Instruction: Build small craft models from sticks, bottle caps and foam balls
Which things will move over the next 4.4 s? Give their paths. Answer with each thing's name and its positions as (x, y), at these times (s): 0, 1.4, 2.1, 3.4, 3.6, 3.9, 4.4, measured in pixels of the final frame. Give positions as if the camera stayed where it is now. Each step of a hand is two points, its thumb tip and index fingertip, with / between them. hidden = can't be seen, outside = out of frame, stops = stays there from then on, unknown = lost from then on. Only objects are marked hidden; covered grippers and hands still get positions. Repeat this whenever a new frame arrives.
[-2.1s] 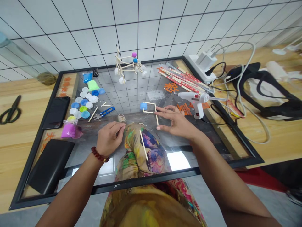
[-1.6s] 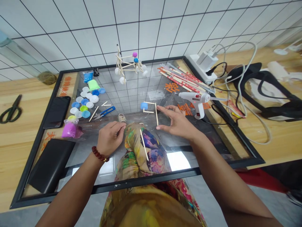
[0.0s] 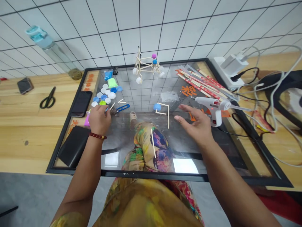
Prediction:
blue-handled snips: (121, 109) (121, 109) (124, 107) (180, 120) (187, 115) (186, 117) (178, 118)
short wooden stick: (112, 106) (184, 111) (181, 136) (140, 89) stops
wooden stick: (153, 143) (153, 143) (153, 143) (161, 147) (155, 139) stops
left hand: (110, 111)/(111, 109) (173, 124)/(164, 123) (123, 110)/(122, 109) (163, 128)/(164, 129) (164, 129)/(165, 129) (159, 122)/(159, 124) (157, 124)/(157, 126)
right hand: (175, 117)/(178, 106) (186, 114)/(183, 116) (187, 128)/(185, 128) (184, 123)/(182, 120) (189, 116)/(187, 116) (180, 119)/(184, 123) (167, 120)/(177, 125)

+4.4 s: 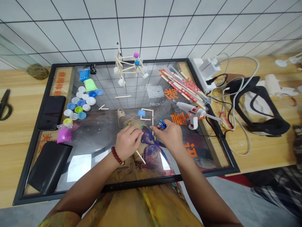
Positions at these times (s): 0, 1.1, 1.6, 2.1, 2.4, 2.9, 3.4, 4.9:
blue-handled snips: (161, 124) (160, 118) (149, 139) (132, 130) (130, 130) (130, 128) (130, 128) (135, 130)
wooden stick: (153, 122) (157, 121) (159, 122) (157, 120) (158, 127) (154, 122) (152, 123) (151, 123)
left hand: (142, 133)/(142, 135) (142, 132)/(142, 134) (148, 139)/(151, 136) (131, 126)/(134, 128) (130, 124)/(134, 126) (131, 123)/(134, 125) (130, 122)/(134, 124) (135, 126)/(138, 131)
right hand: (152, 126)/(161, 131) (163, 126)/(163, 126) (147, 140)/(146, 143) (161, 124)/(157, 118) (164, 128)/(163, 130) (156, 124)/(154, 120) (153, 122)/(151, 118) (154, 120)/(154, 123)

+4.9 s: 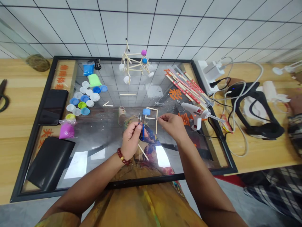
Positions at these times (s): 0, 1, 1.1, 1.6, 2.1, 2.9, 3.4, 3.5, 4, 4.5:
blue-handled snips: (142, 128) (139, 128) (139, 131) (141, 132) (140, 135) (144, 121) (146, 124) (147, 125) (148, 128) (152, 135)
wooden stick: (157, 122) (152, 130) (151, 132) (153, 137) (151, 144) (135, 115) (141, 117) (143, 119) (148, 123) (151, 131)
left hand: (142, 124)/(144, 129) (152, 130)/(149, 132) (154, 132)/(150, 134) (157, 137)/(148, 142) (155, 142)/(151, 144) (138, 117)/(136, 119) (141, 121)/(140, 123) (144, 123)/(141, 125) (148, 128)/(145, 131) (151, 135)/(148, 138)
right hand: (158, 118)/(158, 122) (152, 129)/(153, 130) (151, 131)/(152, 132) (152, 137)/(153, 135) (146, 137)/(139, 133) (147, 123)/(143, 120) (150, 127)/(144, 119) (149, 128)/(143, 120) (149, 132)/(145, 129) (153, 138)/(148, 136)

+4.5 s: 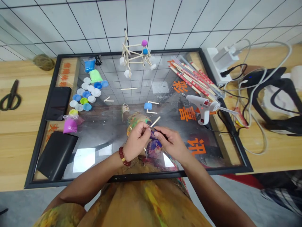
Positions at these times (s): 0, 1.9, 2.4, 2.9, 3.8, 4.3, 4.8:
wooden stick: (152, 125) (154, 122) (162, 116) (162, 116) (154, 123) stops
wooden stick: (145, 149) (143, 146) (127, 127) stops
left hand: (152, 129)/(149, 133) (151, 126)/(152, 132) (148, 129)/(152, 127) (150, 128)/(153, 126) (155, 127)/(151, 135) stops
right hand: (154, 132)/(149, 131) (156, 128)/(152, 126) (165, 115)/(168, 121) unknown

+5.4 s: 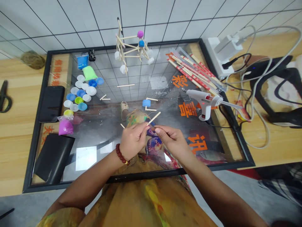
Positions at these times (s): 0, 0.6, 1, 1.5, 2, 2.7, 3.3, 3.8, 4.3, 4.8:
blue-handled snips: (152, 128) (152, 129) (152, 128) (146, 117) (137, 73) (138, 78) (140, 78) (139, 84) (140, 87) (138, 88)
wooden stick: (151, 121) (153, 123) (152, 122) (146, 109) (139, 65) (138, 69) (145, 74) (143, 76) (143, 79) (142, 80)
left hand: (149, 127)/(151, 130) (148, 130)/(149, 135) (152, 127)/(151, 136) (145, 113)/(144, 122) (136, 69)/(135, 84) (136, 73)/(135, 83) (137, 81)/(138, 86) (138, 82)/(136, 92) (139, 78)/(131, 96) (139, 81)/(133, 97)
right hand: (154, 129)/(149, 131) (153, 129)/(147, 130) (153, 131)/(148, 128) (145, 116)/(140, 117) (139, 76)/(133, 82) (141, 78)/(140, 89) (141, 79)/(141, 86) (138, 85)/(142, 94) (142, 88)/(140, 98) (140, 88)/(138, 99)

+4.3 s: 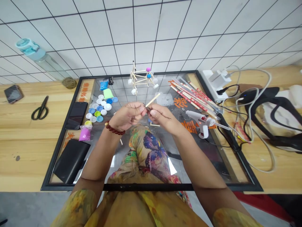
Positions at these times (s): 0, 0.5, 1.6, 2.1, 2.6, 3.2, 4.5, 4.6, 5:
blue-handled snips: (148, 109) (146, 109) (151, 112) (160, 118) (158, 114) (158, 115) (154, 107) (153, 107) (157, 111)
wooden stick: (150, 103) (149, 103) (154, 104) (164, 109) (162, 103) (160, 106) (161, 100) (159, 100) (160, 103)
left hand: (148, 104)/(141, 115) (148, 105)/(142, 115) (151, 107)/(147, 119) (158, 114)/(154, 127) (157, 110)/(154, 123) (159, 112)/(151, 125) (153, 110)/(152, 111) (152, 108)/(151, 114) (157, 110)/(155, 112)
right hand: (150, 110)/(147, 116) (148, 110)/(146, 116) (154, 114)/(150, 119) (162, 123)/(159, 127) (161, 119)/(160, 124) (163, 119)/(162, 124) (155, 112)/(158, 119) (155, 113)/(159, 120) (157, 115)/(164, 124)

